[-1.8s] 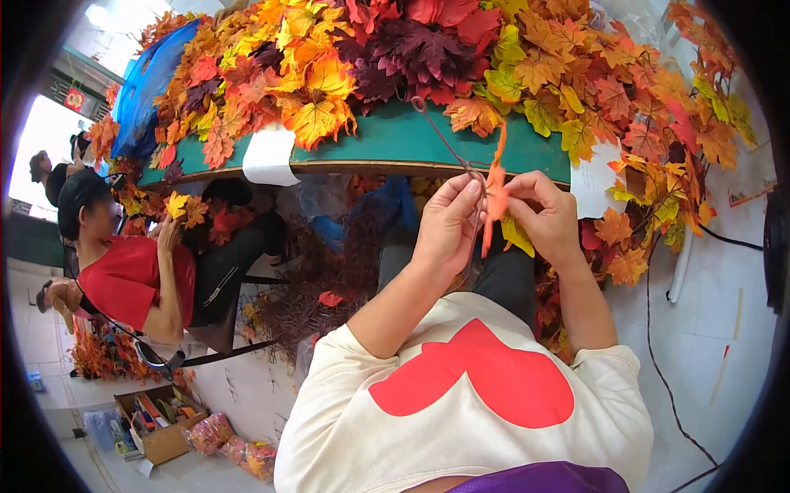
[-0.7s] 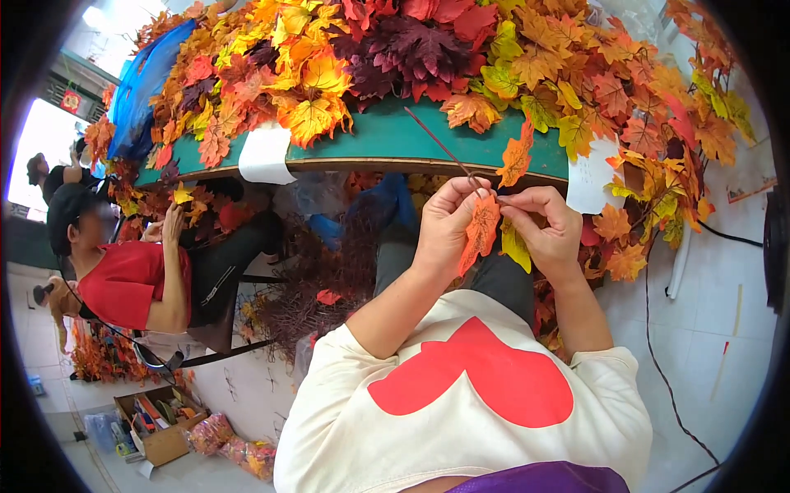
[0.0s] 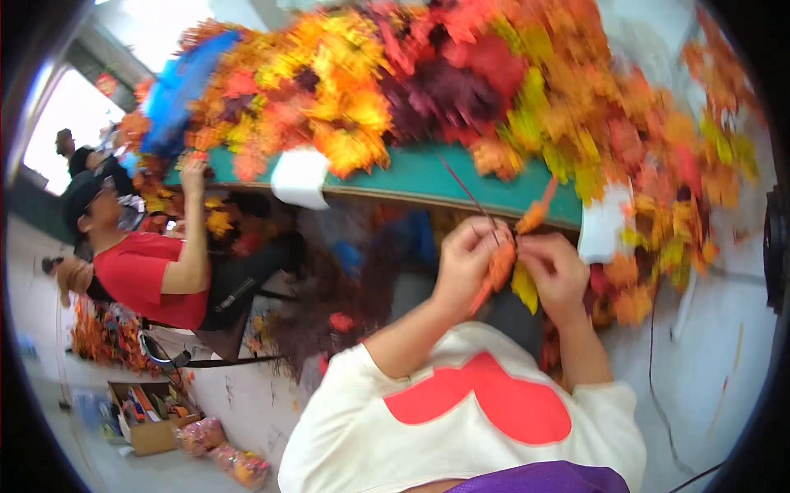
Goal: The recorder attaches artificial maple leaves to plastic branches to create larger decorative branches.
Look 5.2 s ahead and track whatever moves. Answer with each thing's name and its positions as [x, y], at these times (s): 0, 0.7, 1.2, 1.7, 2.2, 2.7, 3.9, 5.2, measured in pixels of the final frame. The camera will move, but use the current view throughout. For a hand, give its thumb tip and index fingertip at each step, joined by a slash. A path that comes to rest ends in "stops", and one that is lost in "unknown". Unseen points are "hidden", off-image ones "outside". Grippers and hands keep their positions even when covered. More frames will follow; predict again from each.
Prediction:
brown plastic branch with maple leaves: [499, 237] [498, 236] [491, 233] [497, 238] [496, 237] [493, 238] [501, 255] [504, 221]
yellow-green maple leaf sprig: [525, 287] [511, 284] [513, 289] [514, 290] [518, 293] [518, 293] [522, 303] [525, 262]
left hand: [499, 237]/[502, 232] [492, 233]/[498, 228] [486, 231]/[490, 226] [491, 239]/[495, 234] [491, 242]/[492, 235] [488, 238]/[487, 235] [501, 257]/[500, 252] [497, 220]/[503, 215]
right hand: [526, 254]/[531, 246] [511, 248]/[514, 242] [511, 253]/[513, 249] [509, 254]/[513, 249] [515, 256]/[519, 255] [514, 257]/[516, 254] [520, 268]/[520, 263] [516, 227]/[517, 223]

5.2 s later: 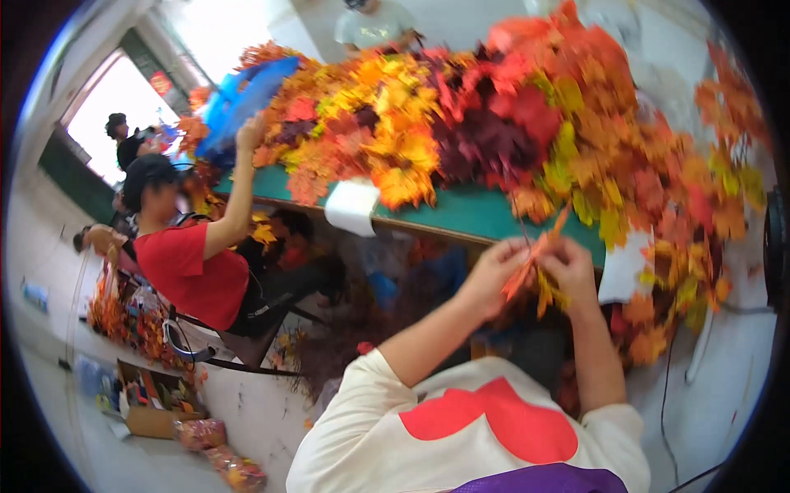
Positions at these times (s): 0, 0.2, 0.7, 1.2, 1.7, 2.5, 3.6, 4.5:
brown plastic branch with maple leaves: [532, 253] [543, 246] [553, 265] [508, 257] [494, 258] [491, 244] [508, 246] [528, 261]
yellow-green maple leaf sprig: [548, 291] [560, 282] [568, 287] [489, 261] [485, 262] [493, 249] [493, 255] [486, 268]
orange maple leaf sprig: hidden hidden hidden hidden hidden [590, 167] [563, 254] [534, 311]
left hand: [526, 250]/[531, 247] [534, 247]/[539, 240] [540, 276]/[549, 271] [511, 286]/[509, 283] [500, 275]/[502, 268] [499, 271]/[500, 264] [517, 261]/[518, 255] [528, 276]/[532, 271]
right hand: [542, 258]/[543, 255] [551, 242]/[554, 237] [568, 248]/[559, 240] [552, 278]/[557, 263] [526, 274]/[523, 255] [596, 151]/[591, 149] [569, 261]/[567, 251] [544, 289]/[547, 282]

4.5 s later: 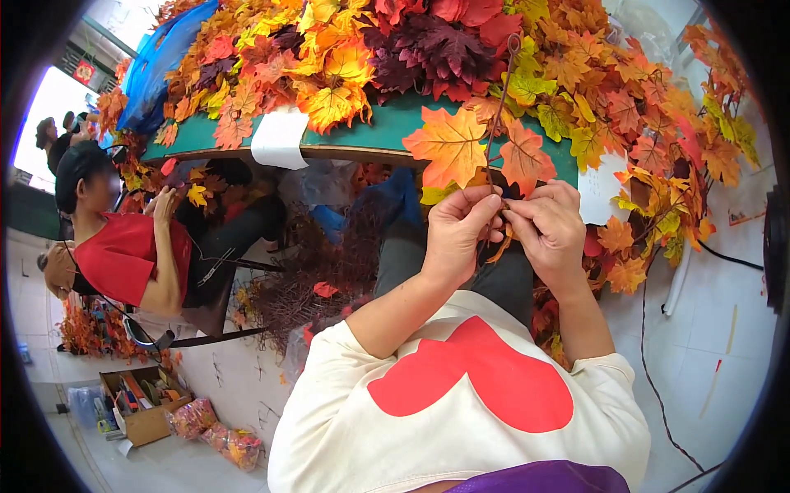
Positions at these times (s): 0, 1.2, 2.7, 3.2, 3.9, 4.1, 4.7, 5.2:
brown plastic branch with maple leaves: [491, 180] [499, 193] [449, 203] [468, 164] [458, 160] [465, 155] [421, 153] [437, 170]
yellow-green maple leaf sprig: [439, 191] [504, 154] [404, 202] [438, 170] [421, 162] [422, 135] [383, 100] hidden
orange maple leaf sprig: [504, 240] [511, 249] [469, 209] [473, 185] [458, 176] [459, 164] [404, 147] [459, 159]
salmon-red maple leaf sprig: hidden hidden hidden [653, 127] [652, 122] [645, 109] [498, 234] [471, 244]
left hand: [493, 197]/[496, 191] [499, 208]/[502, 207] [461, 234]/[467, 225] [464, 213]/[470, 206] [465, 206]/[469, 194] [475, 190]/[475, 179] [409, 189]/[407, 175] [433, 193]/[441, 184]
right hand: [514, 213]/[518, 205] [514, 217]/[518, 214] [479, 181]/[466, 186] [640, 139]/[645, 133] [651, 123]/[657, 127] [643, 110]/[648, 113] [511, 194]/[515, 192] [466, 209]/[465, 198]

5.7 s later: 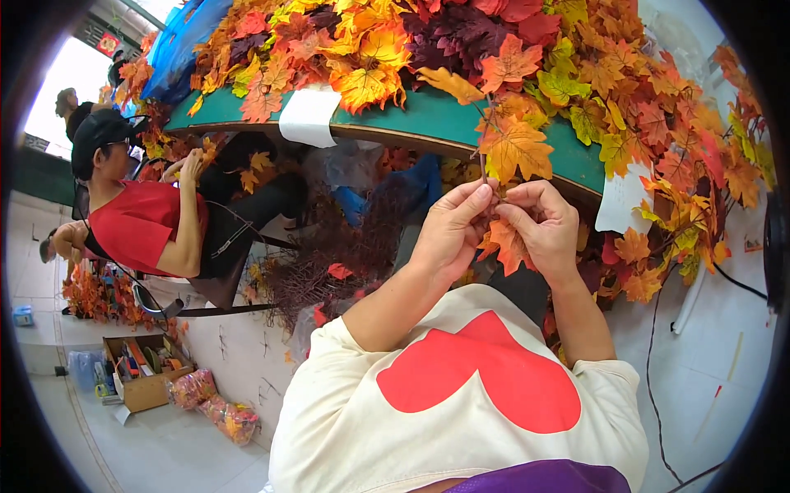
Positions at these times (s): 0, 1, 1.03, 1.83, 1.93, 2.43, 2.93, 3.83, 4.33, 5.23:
brown plastic branch with maple leaves: [486, 166] [508, 182] [508, 180] [465, 189] [459, 189] [438, 181] [435, 196] [408, 181] [416, 179] [452, 175]
yellow-green maple leaf sprig: hidden [537, 166] [538, 165] [462, 190] [453, 193] [414, 188] [415, 202] [392, 194] [391, 188] [401, 195]
orange maple leaf sprig: [515, 149] [535, 190] [535, 190] [489, 165] [481, 164] [453, 155] [452, 173] [427, 169] [425, 163] [446, 155]
salmon-red maple leaf sprig: [506, 244] [506, 266] [506, 267] [496, 251] [497, 247] [477, 230] [486, 237] [460, 170] [473, 186] [512, 168]
golden yellow maple leaf sprig: hidden hidden hidden hidden hidden hidden [380, 44] [375, 45] [413, 34] [511, 255]
left hand: [481, 188]/[490, 181] [493, 221]/[498, 217] [493, 221]/[498, 216] [455, 238]/[459, 225] [454, 241]/[460, 230] [452, 220]/[460, 209] [452, 229]/[457, 222] [432, 226]/[437, 215] [421, 207]/[436, 196] [480, 189]/[476, 192]
right hand: [504, 206]/[512, 196] [504, 229]/[516, 221] [504, 229]/[515, 221] [479, 215]/[480, 209] [477, 215]/[476, 208] [464, 202]/[460, 186] [468, 212]/[458, 203] [381, 56]/[388, 58] [433, 20]/[441, 26] [516, 213]/[511, 197]

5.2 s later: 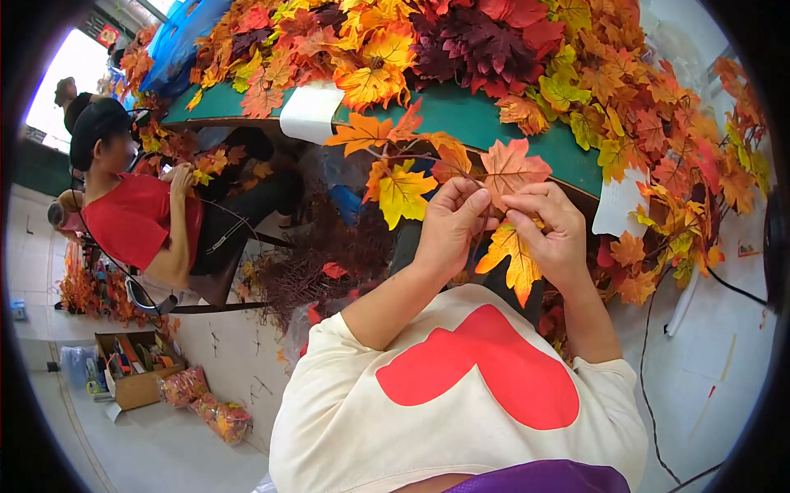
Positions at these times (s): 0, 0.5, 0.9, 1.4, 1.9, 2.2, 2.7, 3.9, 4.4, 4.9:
brown plastic branch with maple leaves: [454, 175] [458, 177] [461, 179] [458, 184] [463, 184] [462, 191] [465, 186] [463, 183] [468, 180] [474, 214]
yellow-green maple leaf sprig: [404, 194] [406, 209] [404, 215] [402, 225] [408, 219] [413, 236] [417, 229] [426, 226] [411, 187] hidden
orange maple leaf sprig: [449, 155] [450, 162] [446, 165] [443, 166] [448, 164] [443, 170] [451, 171] [455, 175] [457, 186] hidden
golden yellow maple leaf sprig: [513, 254] [510, 265] [511, 267] [509, 269] [509, 270] [510, 270] [511, 268] [516, 256] [542, 232] [445, 222]
left hand: [481, 189]/[477, 192] [496, 198]/[487, 204] [497, 199]/[488, 207] [502, 204]/[490, 208] [505, 204]/[495, 209] [504, 206]/[496, 208] [508, 203]/[499, 208] [500, 202]/[503, 199] [500, 230]/[497, 214] [460, 235]/[465, 231]
right hand: [517, 213]/[512, 198] [516, 225]/[524, 219] [518, 228]/[525, 222] [518, 224]/[524, 221] [519, 226]/[523, 223] [521, 223]/[525, 220] [522, 222]/[525, 219] [522, 208]/[525, 205] [524, 186]/[522, 182] [441, 209]/[438, 188]

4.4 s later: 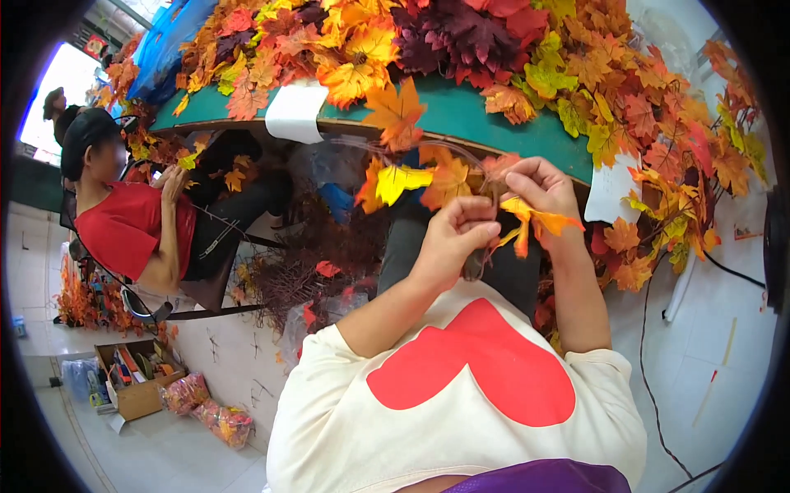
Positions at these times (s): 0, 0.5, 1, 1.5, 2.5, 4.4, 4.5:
brown plastic branch with maple leaves: [457, 173] [464, 206] [446, 177] [429, 172] [436, 162] [475, 172] [475, 173]
salmon-red maple leaf sprig: [500, 169] [503, 175] [481, 148] [456, 136] [466, 122] hidden hidden
golden yellow maple leaf sprig: [533, 222] [434, 215] [430, 179] [410, 172] [428, 161] [481, 151] [481, 151]
pale orange maple leaf sprig: [509, 104] [509, 104] [507, 98] [535, 113] [526, 107] [514, 236] [514, 236]
left hand: [492, 221]/[487, 205] [451, 228]/[456, 224] [429, 203]/[439, 199] [407, 193]/[422, 189] [431, 184]/[440, 178] [481, 183]/[490, 182] [481, 183]/[490, 182]
right hand: [514, 176]/[512, 172] [430, 202]/[427, 181] [520, 106]/[519, 85] [541, 105]/[547, 96] [535, 91]/[537, 90] [504, 203]/[506, 178] [505, 203]/[506, 179]

